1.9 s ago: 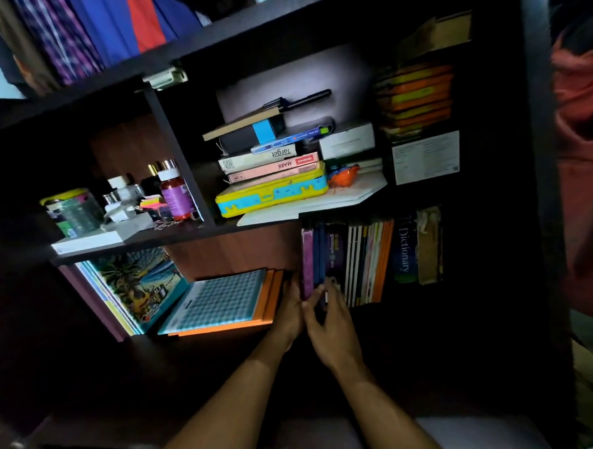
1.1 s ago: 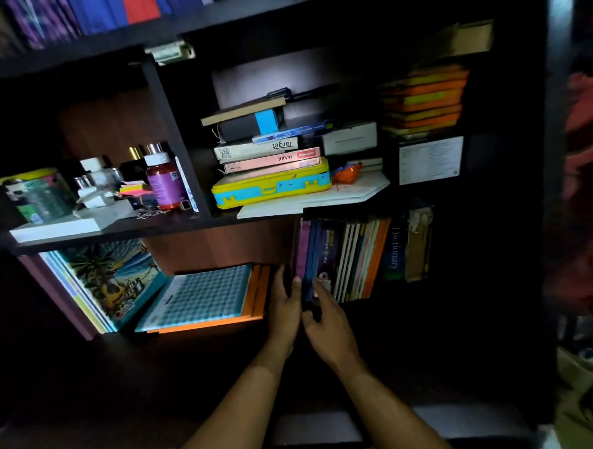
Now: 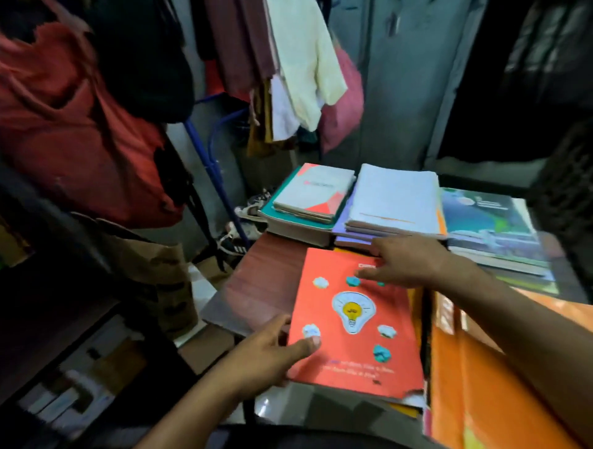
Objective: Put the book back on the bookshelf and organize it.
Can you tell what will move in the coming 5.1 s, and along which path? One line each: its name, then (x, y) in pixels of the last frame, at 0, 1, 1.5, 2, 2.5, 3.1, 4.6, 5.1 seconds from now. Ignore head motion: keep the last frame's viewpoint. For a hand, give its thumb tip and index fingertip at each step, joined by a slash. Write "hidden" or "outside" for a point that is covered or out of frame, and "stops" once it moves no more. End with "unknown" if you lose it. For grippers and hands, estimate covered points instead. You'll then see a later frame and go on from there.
red lightbulb notebook: (357, 324) (360, 321) (354, 319) (227, 302) outside hidden outside outside
yellow notebook: (408, 409) (406, 409) (395, 408) (287, 341) outside outside outside outside
left hand: (323, 337)/(312, 324) (331, 339)/(320, 323) (320, 339)/(310, 321) (221, 330)/(214, 309) outside outside outside unknown
right hand: (356, 276)/(380, 265) (358, 290)/(378, 261) (350, 290)/(363, 257) (259, 292)/(261, 284) outside outside outside outside

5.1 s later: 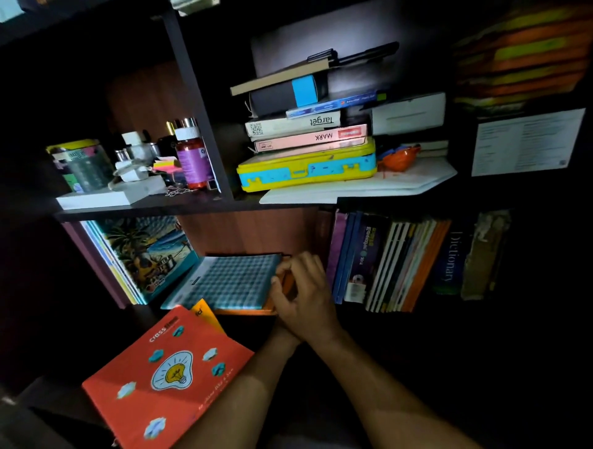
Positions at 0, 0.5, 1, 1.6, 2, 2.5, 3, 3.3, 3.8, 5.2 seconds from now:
red lightbulb notebook: (167, 380) (167, 380) (167, 380) (167, 380) (167, 380) (167, 380) (167, 380) (167, 380) (167, 380) (41, 283)
brown hardcover book: (320, 239) (317, 266) stops
teal checkered notebook: (227, 282) (227, 282) (227, 282) (209, 276) (190, 268) (118, 235) (100, 237) (90, 248) (11, 243) (11, 243)
pair of orange notebooks: (276, 298) (276, 298) (276, 298) (246, 276) (222, 280) (152, 253) stops
right hand: (277, 276)/(282, 276) (267, 299)/(272, 285) (270, 318)/(261, 293) (268, 307)/(250, 282) (261, 306)/(261, 269) (229, 327)/(233, 300) (218, 317)/(228, 299) (210, 321)/(227, 305) (213, 337)/(226, 313) (216, 323)/(211, 325)

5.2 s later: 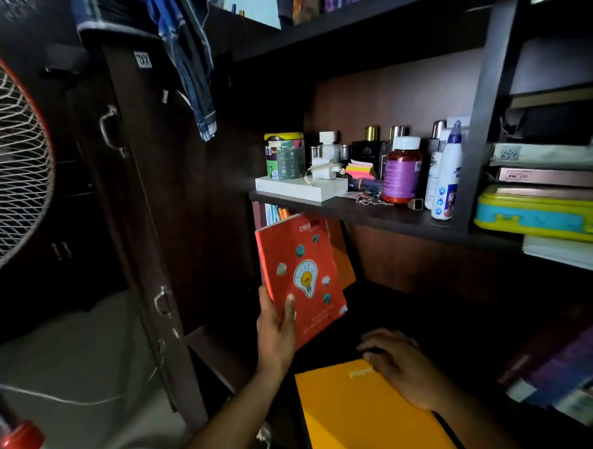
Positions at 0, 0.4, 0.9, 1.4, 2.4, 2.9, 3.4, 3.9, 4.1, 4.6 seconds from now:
red lightbulb notebook: (304, 278) (302, 259) (311, 255) (329, 260) stops
yellow notebook: (369, 412) (369, 412) (352, 372) (373, 381) (282, 285) (312, 280) (325, 258) (332, 253) stops
blue notebook: hidden hidden hidden (355, 391) (355, 391) (355, 391) (360, 392) (365, 396) (362, 372) (326, 266)
left hand: (293, 295)/(284, 279) (298, 282)/(281, 266) (303, 294)/(296, 282) (305, 289)/(308, 284) (262, 298)/(249, 277) (293, 302)/(286, 276) (317, 280)/(302, 273) (315, 283)/(297, 289) (336, 357)/(337, 332) (317, 290)/(305, 270)
right hand: (365, 352)/(356, 351) (354, 334)/(366, 344) (353, 343)/(360, 339) (364, 320)/(371, 317) (337, 345)/(336, 330) (337, 342)/(339, 332) (334, 367)/(336, 342) (344, 330)/(355, 326) (368, 303)/(378, 305) (333, 337)/(341, 297)

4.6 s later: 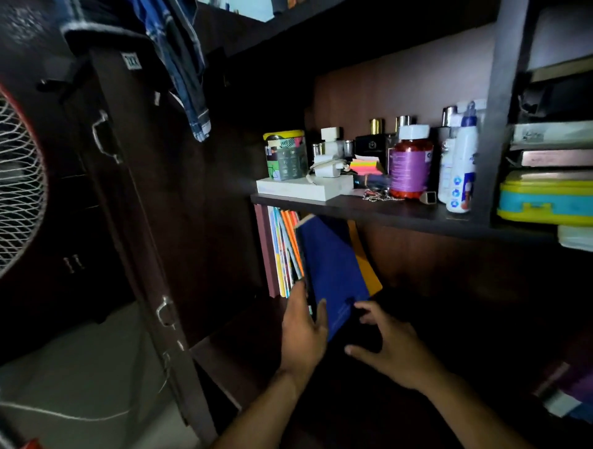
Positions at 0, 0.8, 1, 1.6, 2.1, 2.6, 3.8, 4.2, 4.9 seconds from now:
red lightbulb notebook: (296, 236) (296, 236) (296, 236) (303, 244) (308, 244) (305, 247) (288, 283) stops
yellow notebook: (365, 264) (365, 264) (365, 264) (328, 247) (334, 248) (336, 250) hidden hidden hidden
blue notebook: (334, 270) (325, 251) (328, 250) (329, 252) (333, 252) (331, 251) (317, 285) stops
teal checkered notebook: (288, 243) (288, 243) (288, 243) (296, 238) (302, 238) (299, 241) (276, 274) stops
pair of orange notebooks: (293, 239) (293, 239) (293, 239) (301, 243) (306, 243) (303, 246) (283, 279) stops
left hand: (325, 297)/(311, 275) (328, 285)/(287, 259) (333, 286)/(289, 251) (342, 280)/(298, 246) (336, 282)/(307, 247) (342, 282)/(303, 244) outside unknown
right hand: (345, 348)/(352, 304) (323, 308)/(344, 279) (329, 310)/(339, 280) (321, 309)/(343, 275) (320, 310)/(344, 274) (319, 305)/(345, 267) outside unknown

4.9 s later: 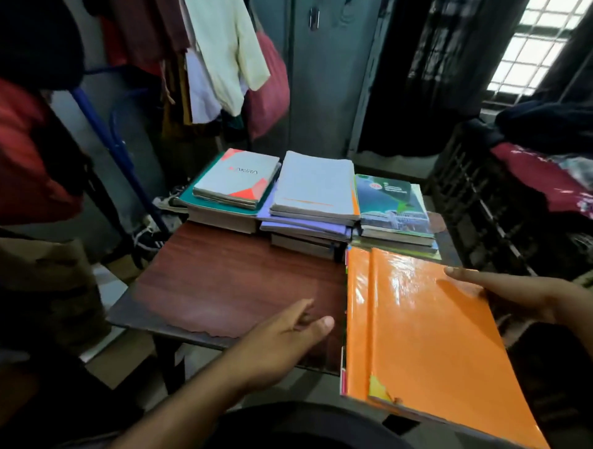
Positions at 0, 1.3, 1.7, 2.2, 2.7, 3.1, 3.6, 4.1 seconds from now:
glossy orange notebook with yellow corner: (440, 338) (323, 308) (274, 299) (231, 265) (181, 300) (118, 319) hidden hidden
glossy orange notebook: (359, 324) (299, 363) (286, 359) (283, 308) (263, 322) (216, 344) outside hidden
pink flower notebook: (343, 380) (276, 377) (269, 375) (284, 320) hidden hidden hidden hidden
light blue patterned notebooks: hidden (225, 321) (214, 373) (233, 291) (233, 291) (233, 291) hidden hidden
left hand: (331, 321)/(316, 293) (276, 333)/(246, 312) (232, 331)/(201, 329) (176, 304)/(165, 303) (159, 298)/(115, 297) (74, 328)/(40, 328) unknown
right hand: (448, 278)/(468, 320) (323, 271)/(324, 273) (260, 267)/(270, 247) (208, 236)/(221, 215) (179, 264)/(212, 251) (111, 287)/(141, 250) unknown

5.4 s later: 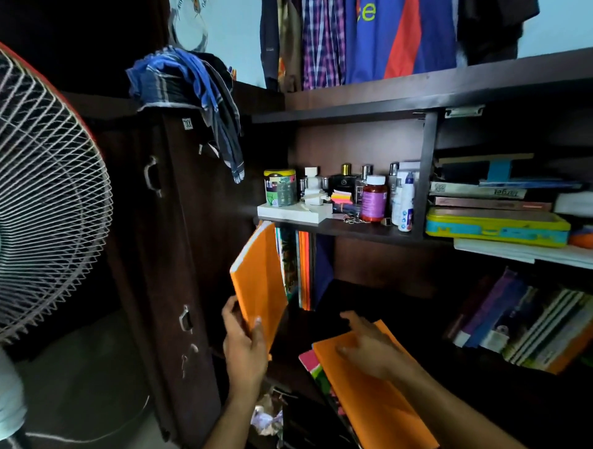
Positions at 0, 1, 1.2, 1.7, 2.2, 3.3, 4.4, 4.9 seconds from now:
pair of orange notebooks: (303, 268) (303, 268) (303, 268) (303, 261) (303, 264) (303, 256) (307, 262) (307, 262)
glossy orange notebook with yellow corner: (261, 287) (271, 282) (271, 282) (271, 280) (268, 282) (291, 268) (304, 264) (304, 264)
glossy orange notebook: (375, 393) (371, 352) (371, 352) (371, 352) (371, 352) (371, 352) (348, 383) (342, 357)
left hand: (258, 315)/(234, 296) (271, 313)/(256, 299) (272, 313)/(257, 299) (270, 312)/(260, 298) (265, 317)/(255, 304) (290, 279)/(280, 266) (335, 358)/(324, 343) (294, 315)/(296, 313)
right hand: (337, 345)/(340, 312) (289, 311)/(301, 281) (286, 312)/(301, 281) (280, 305)/(293, 285) (279, 307)/(278, 295) (308, 279)/(304, 291) (312, 271)/(316, 286) (343, 305)/(344, 305)

